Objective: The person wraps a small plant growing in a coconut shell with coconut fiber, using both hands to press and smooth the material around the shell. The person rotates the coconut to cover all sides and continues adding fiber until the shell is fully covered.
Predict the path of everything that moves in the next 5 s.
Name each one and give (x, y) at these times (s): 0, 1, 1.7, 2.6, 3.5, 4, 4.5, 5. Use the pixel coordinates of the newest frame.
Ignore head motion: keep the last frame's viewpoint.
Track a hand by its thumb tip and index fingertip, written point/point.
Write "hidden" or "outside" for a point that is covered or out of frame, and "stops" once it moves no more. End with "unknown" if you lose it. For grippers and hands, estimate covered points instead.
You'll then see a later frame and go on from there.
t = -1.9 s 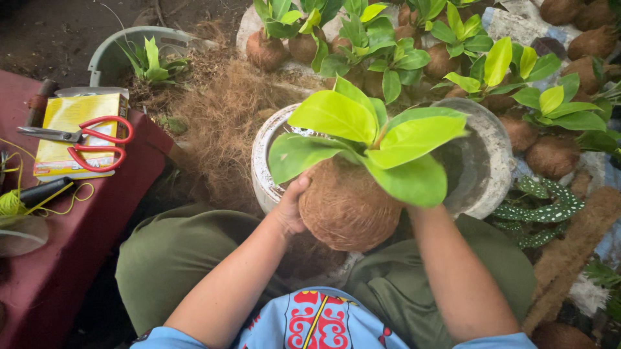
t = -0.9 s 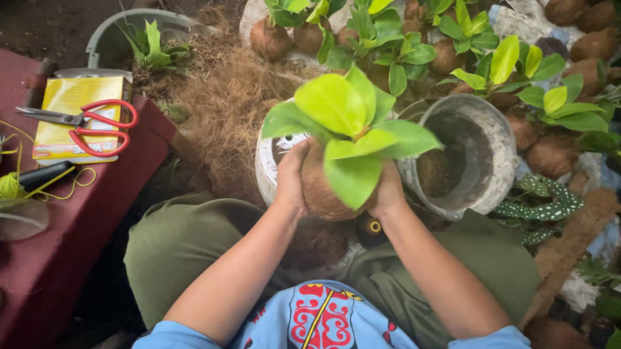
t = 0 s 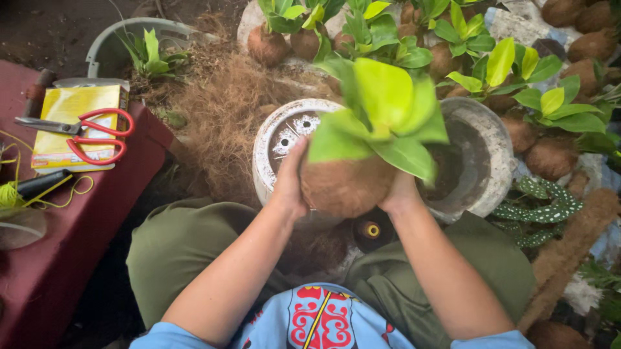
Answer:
leafy plant in a coconut fiber ball: (347, 174) (341, 183) (352, 170) (362, 167) (351, 162) (356, 159) (363, 156) (355, 170)
left hand: (303, 138)/(328, 135) (302, 144)/(336, 149) (307, 136)/(333, 135) (291, 134)/(322, 129) (279, 149)/(309, 127) (294, 138)/(334, 131) (307, 135)/(335, 126) (301, 145)/(325, 139)
right hand: (400, 132)/(368, 122) (380, 138)/(357, 133) (400, 132)/(357, 131) (406, 134)/(365, 132) (399, 142)/(360, 130) (417, 134)/(370, 125) (420, 134)/(385, 120) (403, 146)/(367, 136)

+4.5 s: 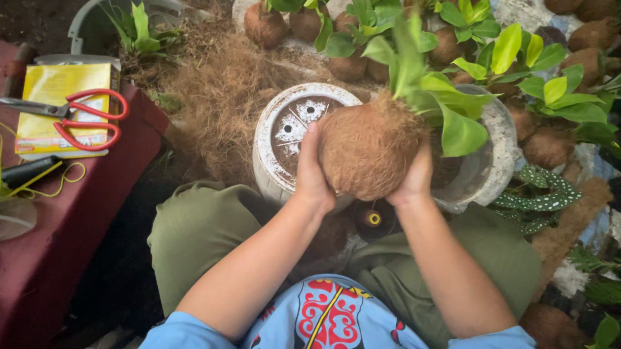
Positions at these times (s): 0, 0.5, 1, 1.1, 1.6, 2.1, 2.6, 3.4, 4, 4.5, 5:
leafy plant in a coconut fiber ball: (369, 148) (361, 162) (366, 155) (363, 156) (359, 157) (355, 156) (358, 158) (358, 162) (360, 159) (357, 170) (361, 155)
left hand: (312, 126)/(341, 116) (305, 136)/(330, 130) (312, 127)/(327, 119) (309, 126)/(326, 120) (301, 131)/(328, 120) (287, 141)/(314, 125) (306, 137)/(336, 123) (307, 142)/(327, 124) (305, 132)/(329, 122) (298, 145)/(329, 132) (313, 141)/(326, 126)
right hand: (428, 126)/(391, 110) (411, 138)/(373, 127) (405, 130)/(369, 121) (407, 131)/(371, 121) (407, 129)/(378, 118) (414, 137)/(391, 118) (420, 129)/(393, 116) (400, 132)/(378, 123) (420, 131)/(381, 121) (416, 129)/(374, 123) (415, 126)/(385, 115)

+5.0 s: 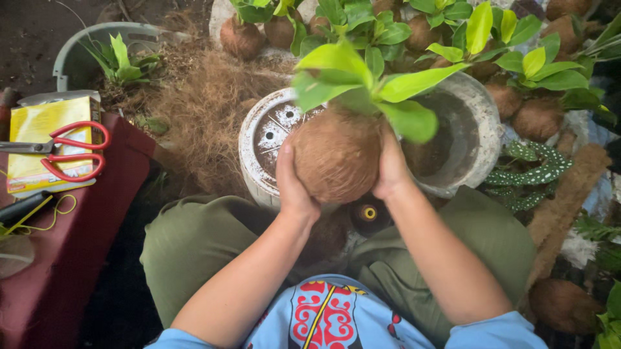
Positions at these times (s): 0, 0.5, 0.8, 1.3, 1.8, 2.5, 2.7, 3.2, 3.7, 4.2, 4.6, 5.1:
leafy plant in a coconut fiber ball: (337, 152) (326, 163) (334, 146) (336, 152) (329, 144) (339, 143) (349, 134) (348, 141) (350, 153) (358, 145) (353, 151) (356, 147)
left hand: (285, 145)/(299, 128) (268, 156)/(289, 142) (276, 141)/(287, 119) (271, 144)/(296, 127) (266, 144)/(291, 122) (275, 121)/(302, 111) (293, 116)/(310, 106) (285, 119)/(311, 106) (291, 131)/(331, 124) (305, 134)/(325, 121) (297, 133)/(338, 128) (310, 129)/(331, 120)
right hand: (385, 117)/(357, 109) (361, 134)/(351, 119) (384, 114)/(356, 110) (394, 121)/(362, 109) (383, 118)/(359, 108) (396, 104)/(367, 96) (407, 105)/(371, 97) (418, 114)/(380, 100) (419, 119)/(372, 112) (418, 130)/(388, 117) (411, 124)/(384, 116) (410, 134)/(384, 121)

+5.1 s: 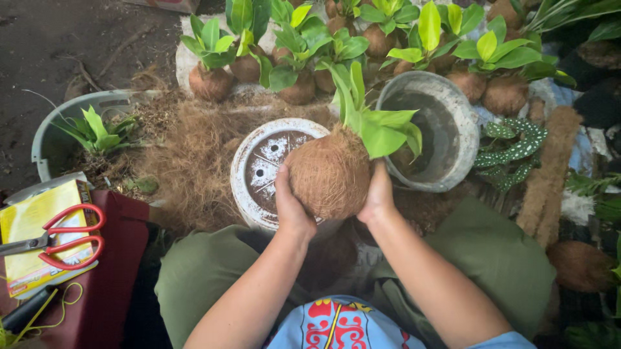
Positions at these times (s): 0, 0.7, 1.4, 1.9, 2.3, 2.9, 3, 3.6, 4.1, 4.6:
leafy plant in a coconut fiber ball: (331, 173) (325, 183) (334, 176) (324, 192) (329, 176) (333, 177) (334, 177) (338, 174) (334, 177) (330, 186)
left hand: (282, 168)/(301, 153) (275, 175)/(312, 160) (284, 176)/(290, 154) (268, 187)/(294, 163) (276, 169)/(305, 159) (273, 172)/(308, 158) (275, 174)/(309, 159) (285, 163)/(297, 145) (279, 171)/(289, 145) (276, 169)/(303, 156)
right hand: (379, 149)/(352, 140) (365, 157)/(351, 149) (377, 147)/(349, 144) (363, 161)/(346, 153) (375, 141)/(343, 139) (378, 141)/(347, 135) (381, 138)/(348, 133) (384, 139)/(345, 137) (377, 141)/(345, 137) (365, 158)/(347, 149)

